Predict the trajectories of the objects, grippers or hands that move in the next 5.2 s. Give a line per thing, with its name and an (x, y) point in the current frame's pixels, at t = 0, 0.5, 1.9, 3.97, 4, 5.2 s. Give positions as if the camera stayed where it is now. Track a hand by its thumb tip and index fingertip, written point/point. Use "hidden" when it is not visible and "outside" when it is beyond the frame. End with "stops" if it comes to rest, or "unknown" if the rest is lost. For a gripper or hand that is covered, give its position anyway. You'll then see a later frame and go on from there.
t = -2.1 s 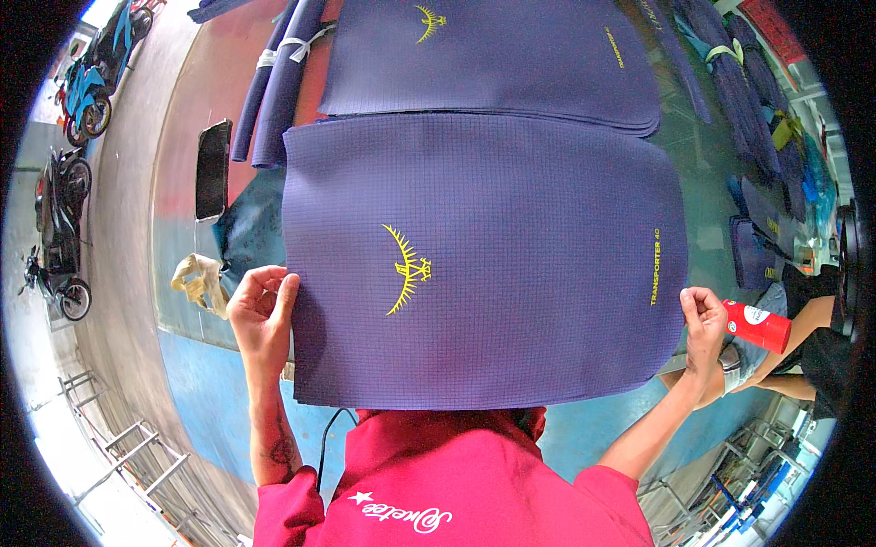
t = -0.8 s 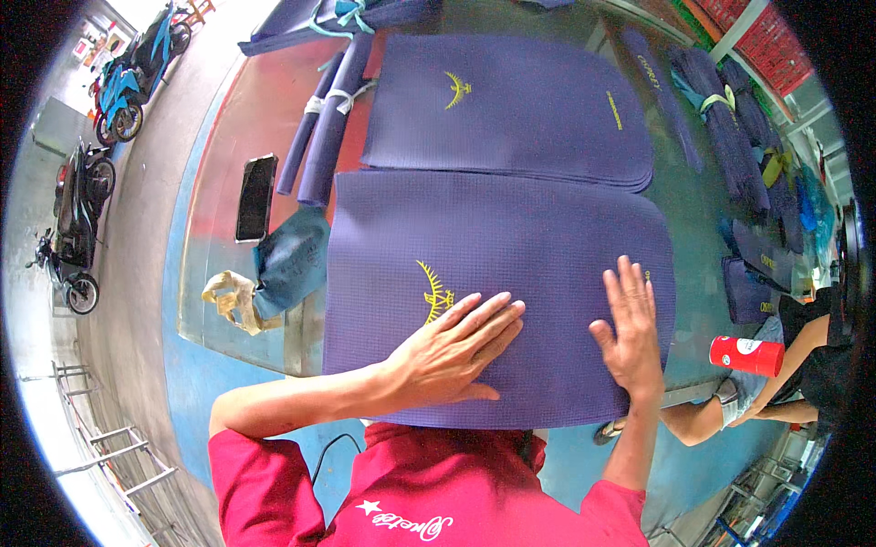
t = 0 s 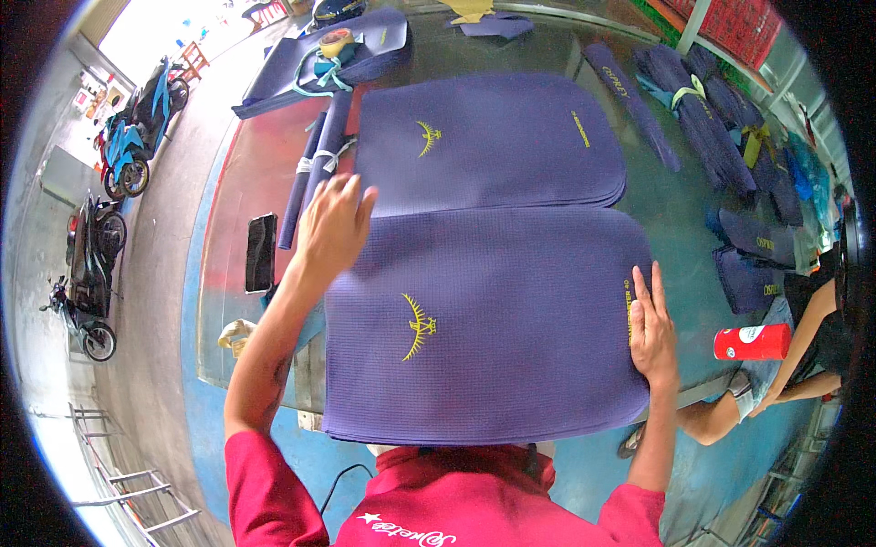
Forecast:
purple fabric panel with yellow logo: (493, 139) (488, 139) (485, 336) (521, 334) (520, 333) (490, 329)
left hand: (374, 199)/(353, 181) (371, 167)/(354, 162) (309, 343)/(307, 305) (505, 377)/(489, 289) (506, 382)/(489, 293) (337, 332)/(326, 309)
right hand: (636, 301)/(637, 268) (634, 302)/(636, 268) (663, 312)/(657, 301) (553, 349)/(564, 334) (553, 348)/(564, 334) (628, 306)/(657, 277)

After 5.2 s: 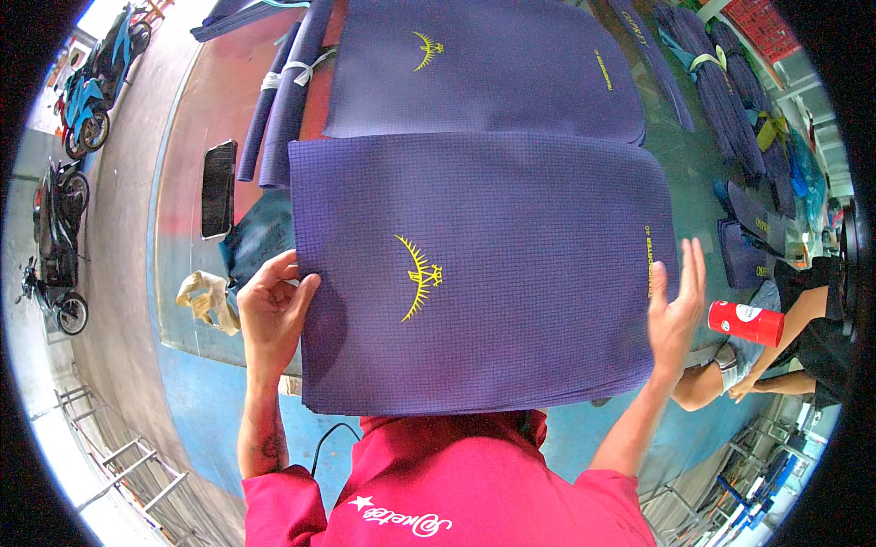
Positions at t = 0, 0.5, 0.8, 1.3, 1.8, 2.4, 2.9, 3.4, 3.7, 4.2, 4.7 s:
purple fabric panel with yellow logo: (489, 66) (489, 66) (489, 66) (489, 66) (489, 66) (489, 66) (477, 71) (509, 64) (563, 39) (473, 69) (495, 274)
left hand: (313, 279)/(300, 251) (311, 274)/(292, 241) (310, 274)/(285, 228) (315, 287)/(297, 226) (309, 286)/(283, 230) (306, 77)/(291, 67) (289, 66)/(278, 54) (344, 19)/(335, 18) outside unknown
right hand: (649, 266)/(678, 240) (661, 273)/(677, 259) (668, 262)/(678, 251) (644, 180)/(638, 154) (651, 181)/(639, 154) (650, 197)/(643, 166) (651, 194)/(640, 165) (683, 192)/(653, 165) (695, 179)/(656, 155) (729, 141)/(698, 121) (663, 320)/(674, 295)

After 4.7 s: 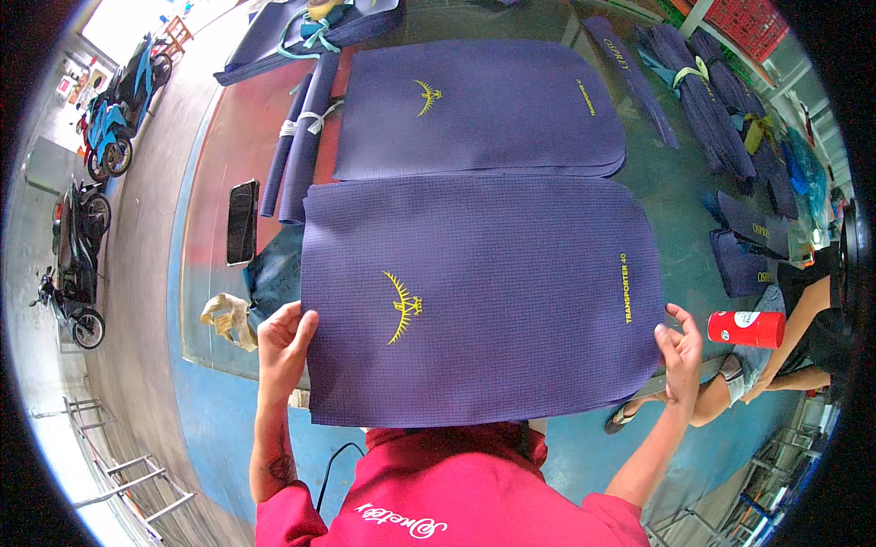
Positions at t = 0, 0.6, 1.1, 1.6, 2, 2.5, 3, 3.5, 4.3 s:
purple fabric panel with yellow logo: (486, 107) (486, 107) (486, 107) (489, 103) (501, 27) (470, 250) (484, 299) (485, 295) (478, 292)
left hand: (315, 315)/(316, 301) (318, 296)/(310, 288) (326, 176)/(323, 168) (386, 151)/(354, 138) outside (316, 358)/(288, 300) (312, 286)/(312, 298) (316, 299)/(309, 298) (316, 296)/(307, 290)
right hand: (654, 334)/(665, 310) (659, 322)/(661, 324) (662, 303)/(677, 286) (635, 308)/(651, 284) (644, 288)/(639, 257) (720, 275)/(672, 250) (653, 268)/(651, 273) (654, 292)/(659, 305) (658, 299)/(661, 313)

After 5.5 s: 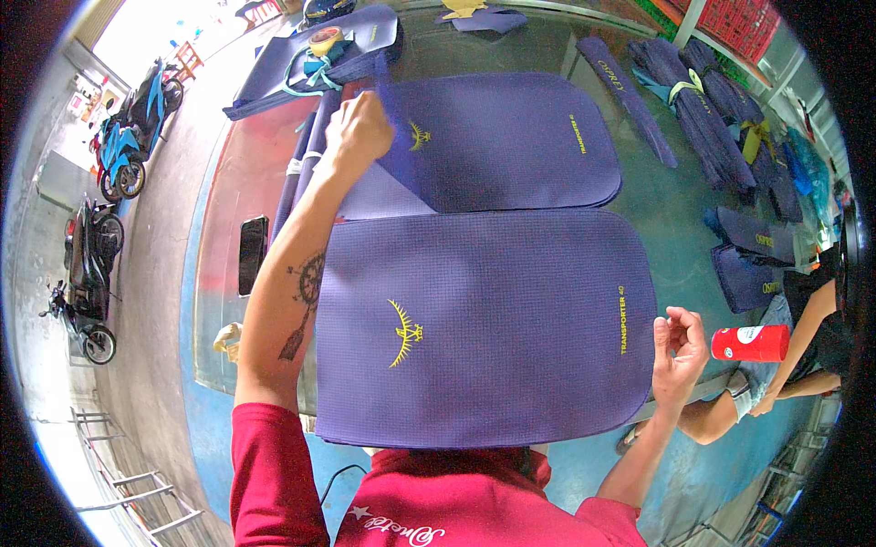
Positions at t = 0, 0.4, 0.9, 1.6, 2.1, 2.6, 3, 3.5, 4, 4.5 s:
purple fabric panel with yellow logo: (486, 139) (510, 43) (487, 311) (482, 326) (480, 331) (481, 332) (481, 331) (480, 332) (478, 330) (487, 328)
left hand: (380, 117)/(372, 113) (419, 29)/(401, 14) (326, 373)/(314, 324) (319, 332)/(320, 329) (320, 327)/(315, 327) (321, 327)/(313, 326) (322, 327)/(314, 324) (318, 325)/(313, 324) (319, 323)/(306, 295) (319, 278)/(312, 247)
right hand: (659, 321)/(668, 312) (707, 305)/(663, 277) (699, 313)/(669, 292) (660, 321)/(660, 321) (664, 320)/(664, 325) (661, 323)/(664, 326) (661, 324)/(664, 326) (662, 323)/(664, 325) (673, 303)/(673, 281) (684, 293)/(660, 271)

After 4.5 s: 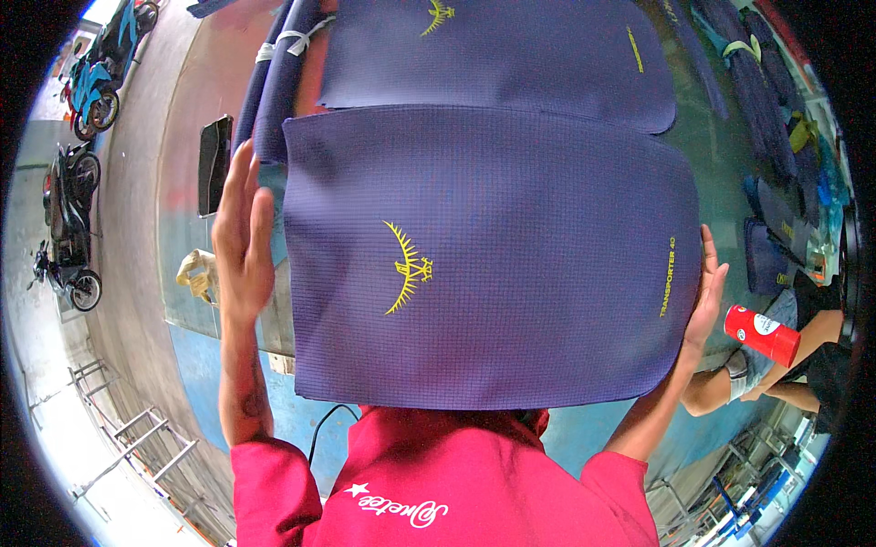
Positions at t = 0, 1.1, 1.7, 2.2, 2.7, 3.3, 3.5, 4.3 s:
purple fabric panel with yellow logo: (500, 48) (531, 25) hidden (503, 222) (513, 266) (505, 262) stops
left hand: (284, 192)/(276, 149) (347, 35)/(335, 24) unknown
right hand: (727, 264)/(702, 228) (707, 261)/(687, 241) (782, 270)/(739, 220) (715, 263)/(712, 238) (701, 290)/(700, 293) (686, 291)/(687, 299) (685, 294)/(686, 304) (692, 290)/(690, 296)

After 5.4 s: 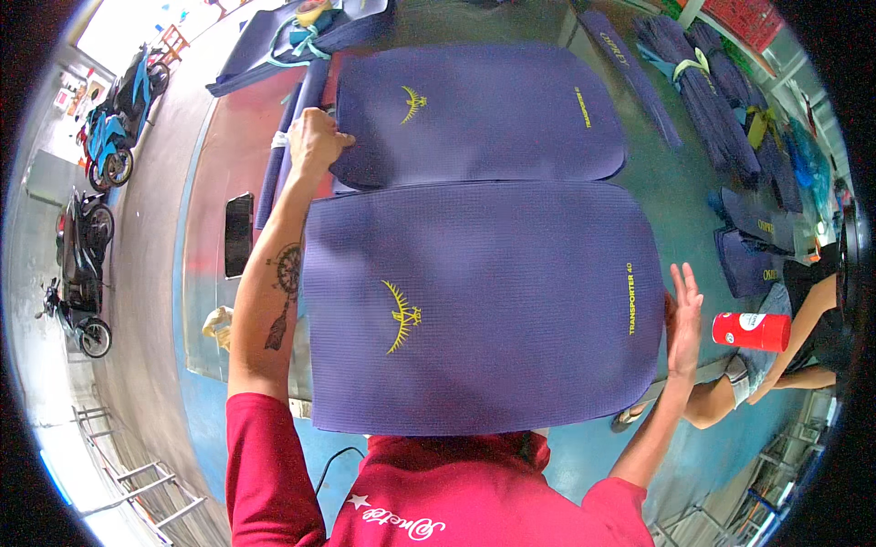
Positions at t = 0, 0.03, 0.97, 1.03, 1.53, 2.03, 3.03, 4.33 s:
purple fabric panel with yellow logo: (479, 112) (486, 115) (688, 67) (448, 74) (481, 292) (486, 313) stops
left hand: (351, 143)/(326, 128) (353, 140)/(331, 127) outside (193, 66)/(158, 30) (312, 356)/(299, 307) (309, 332)/(312, 332) (313, 315)/(309, 310) (357, 158)/(331, 143)
right hand: (702, 296)/(685, 264) (705, 298)/(688, 266) (743, 254)/(677, 223) (749, 250)/(681, 217) (664, 310)/(664, 284) (661, 306)/(662, 318) (665, 305)/(666, 313) (697, 293)/(671, 264)

